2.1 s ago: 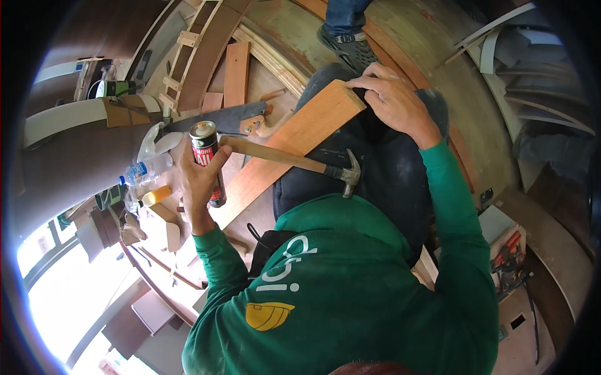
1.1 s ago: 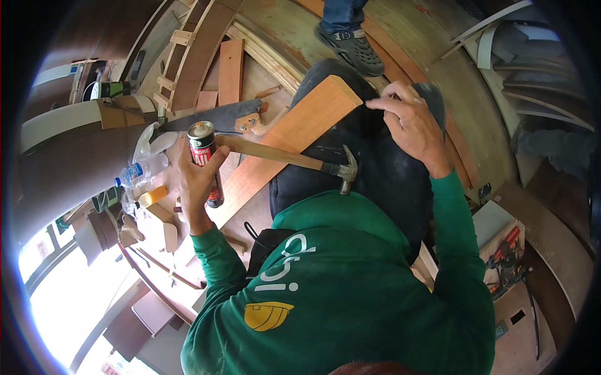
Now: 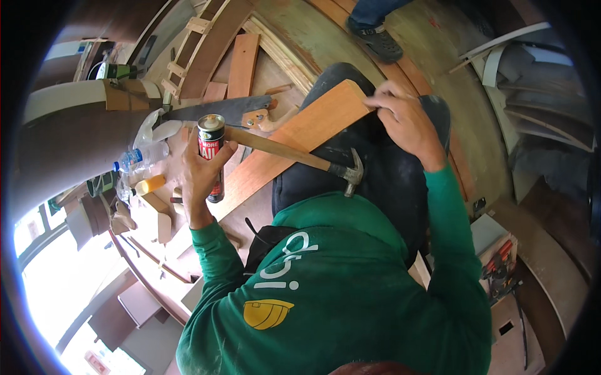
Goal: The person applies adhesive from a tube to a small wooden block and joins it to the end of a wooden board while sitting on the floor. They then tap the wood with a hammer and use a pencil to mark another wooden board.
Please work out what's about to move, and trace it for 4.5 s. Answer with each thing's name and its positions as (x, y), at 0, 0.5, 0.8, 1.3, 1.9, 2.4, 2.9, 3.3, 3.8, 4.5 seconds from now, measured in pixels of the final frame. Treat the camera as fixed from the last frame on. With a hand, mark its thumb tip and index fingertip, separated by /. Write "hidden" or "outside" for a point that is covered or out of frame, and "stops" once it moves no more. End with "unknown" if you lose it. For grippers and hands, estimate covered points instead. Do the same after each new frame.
adhesive tube: (212, 157) (191, 176) (204, 160) (211, 155) (226, 165) stops
long wooden board: (277, 156) (277, 156) (277, 156) (277, 156) (277, 156) (277, 156) (272, 157) (250, 171) (249, 181) (249, 181)
left hand: (233, 143)/(219, 131) (203, 152)/(193, 149) (218, 163)/(202, 154) (220, 162)/(207, 148) (197, 159)/(181, 152) (207, 137)/(187, 127) (301, 142)/(292, 119) (304, 147)/(295, 123) (233, 166)/(215, 160) (235, 158)/(218, 149)
right hand: (383, 106)/(371, 99) (398, 116)/(388, 110) (387, 107)/(370, 91) (370, 88)/(353, 77) (371, 91)/(361, 86) (390, 123)/(380, 117) (389, 128)/(379, 112) (401, 102)/(388, 85) (343, 55)/(323, 55) (410, 40)/(396, 33)

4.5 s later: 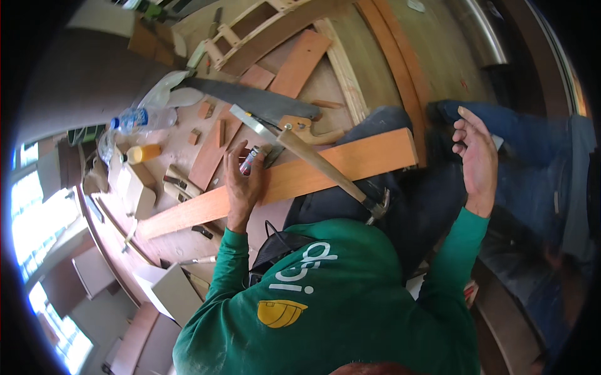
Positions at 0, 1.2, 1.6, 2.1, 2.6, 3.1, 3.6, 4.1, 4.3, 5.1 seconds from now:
small thin wooden strip: (328, 104) (328, 104) (328, 104) (328, 104) (328, 104) (328, 104) hidden hidden hidden (301, 95)
left hand: (262, 157)/(246, 142) (271, 127)/(262, 102) (225, 133)/(211, 115) (253, 97)/(238, 79) (250, 121)/(241, 102) (311, 104)/(312, 92) (327, 106)/(324, 96) (322, 105)/(323, 97) (313, 100)/(317, 91) (308, 88)/(307, 77)
right hand: (471, 125)/(460, 110) (396, 239)/(392, 242) (404, 234)/(405, 233) (431, 127)/(440, 106) (376, 109)/(384, 77) (424, 145)/(439, 119) (426, 166)/(446, 138) (457, 171)/(478, 155) (448, 169)/(467, 155) (437, 111)/(467, 104)

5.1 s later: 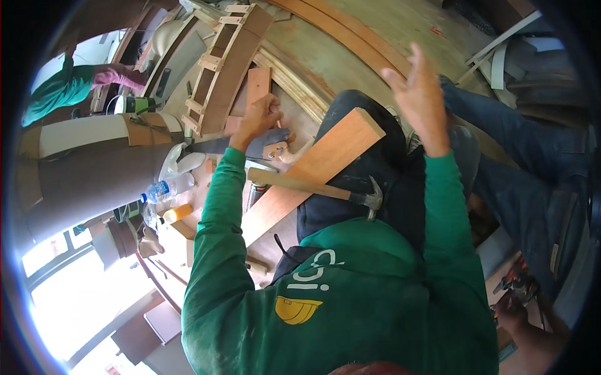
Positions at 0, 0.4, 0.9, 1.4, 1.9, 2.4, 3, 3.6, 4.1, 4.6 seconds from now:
small thin wooden strip: (278, 122) (288, 85) (389, 113) (381, 115) (375, 123) (361, 101) (375, 108) (384, 135) (380, 128) (388, 136)
left hand: (281, 113)/(277, 104) (275, 83)/(273, 70) (370, 100)/(371, 95) (364, 109)/(369, 103) (356, 113)/(369, 108) (342, 93)/(349, 86) (374, 128)/(363, 110) (382, 148)/(381, 146) (367, 138)/(345, 116) (374, 143)/(355, 127)
right hand: (387, 72)/(416, 46) (402, 113)/(410, 91) (408, 122)/(403, 107) (395, 127)/(395, 111) (394, 121)/(386, 111) (400, 120)/(399, 104) (391, 126)/(394, 108) (396, 148)/(401, 128) (393, 140)/(399, 123) (400, 152)/(407, 129)

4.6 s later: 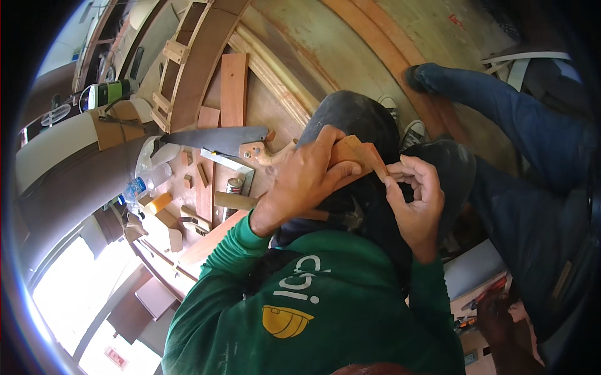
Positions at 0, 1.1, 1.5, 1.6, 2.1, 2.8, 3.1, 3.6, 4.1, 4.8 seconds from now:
long wooden board: (272, 202) (276, 204) (276, 203) (275, 204) (293, 199) (310, 203) (287, 195) (291, 197) (288, 202) (279, 201)
small thin wooden strip: (377, 161) (367, 157) (364, 156) (363, 156) (364, 151) (369, 147) (360, 139) (362, 139) (365, 144) (358, 140)
left hand: (360, 168)/(339, 143) (372, 169)/(351, 156) (361, 163)/(348, 155) (359, 163)/(348, 155) (360, 153)/(342, 150) (364, 153)/(368, 122) (363, 165)/(357, 139) (363, 160)/(358, 143) (367, 165)/(362, 140) (358, 158)/(335, 113)
right hand: (388, 180)/(402, 157) (381, 176)/(394, 156) (380, 173)/(391, 156) (381, 173)/(390, 158) (393, 163)/(400, 144) (384, 159)/(390, 140) (385, 146)/(381, 132) (384, 151)/(382, 134) (372, 148)/(370, 139) (384, 143)/(378, 132)

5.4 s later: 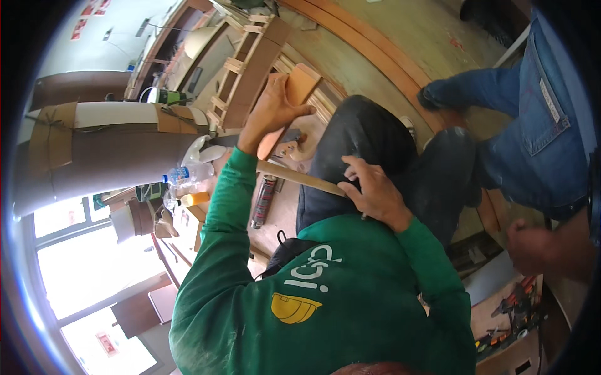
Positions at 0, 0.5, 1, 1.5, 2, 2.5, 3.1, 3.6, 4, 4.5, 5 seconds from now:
long wooden board: (272, 136) (220, 125) (303, 206) (304, 207) (311, 209) (318, 208) (318, 207) (318, 206) (318, 206) (316, 211) (313, 210)
small thin wooden strip: (311, 71) (251, 48) (377, 166) (384, 173) (384, 172) (379, 167) (371, 162) (370, 162) (370, 163) (379, 173) (377, 170)
claw hammer: (315, 183) (369, 206) stops
left hand: (311, 109)/(289, 78) (237, 83)/(255, 81) (350, 180)/(352, 179) (366, 180)/(365, 153) (365, 182)/(370, 157) (366, 170)/(364, 151) (359, 160)/(358, 148) (358, 159)/(358, 147) (359, 162)/(359, 145) (374, 179)/(381, 165) (373, 175)/(378, 167)
right hand: (344, 184)/(349, 158) (362, 168)/(370, 143) (410, 163)/(417, 141) (406, 173)/(416, 153) (412, 172)/(424, 152) (407, 172)/(409, 156) (390, 187)/(394, 171) stops

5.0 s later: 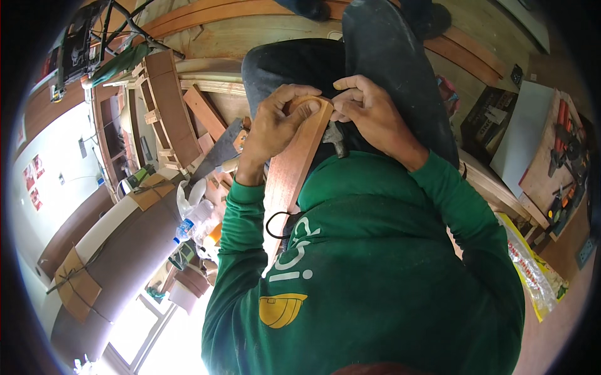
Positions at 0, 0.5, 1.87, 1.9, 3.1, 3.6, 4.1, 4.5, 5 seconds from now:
long wooden board: (285, 180) (285, 179) (286, 175) (285, 174) (282, 157) (282, 150) (276, 155) (283, 163) (282, 168)
left hand: (317, 106)/(317, 94) (317, 107)/(318, 95) (317, 112)/(308, 83) (315, 113)/(304, 81) (303, 102)/(302, 101) (298, 105)/(299, 105) (301, 109)/(301, 92) (303, 102)/(306, 87) (307, 98)/(310, 83)
right hand: (339, 101)/(336, 87) (334, 103)/(335, 89) (346, 112)/(339, 88) (349, 111)/(341, 88) (331, 101)/(315, 81) (322, 99)/(313, 84) (322, 109)/(305, 86) (333, 114)/(314, 90) (327, 103)/(315, 89)

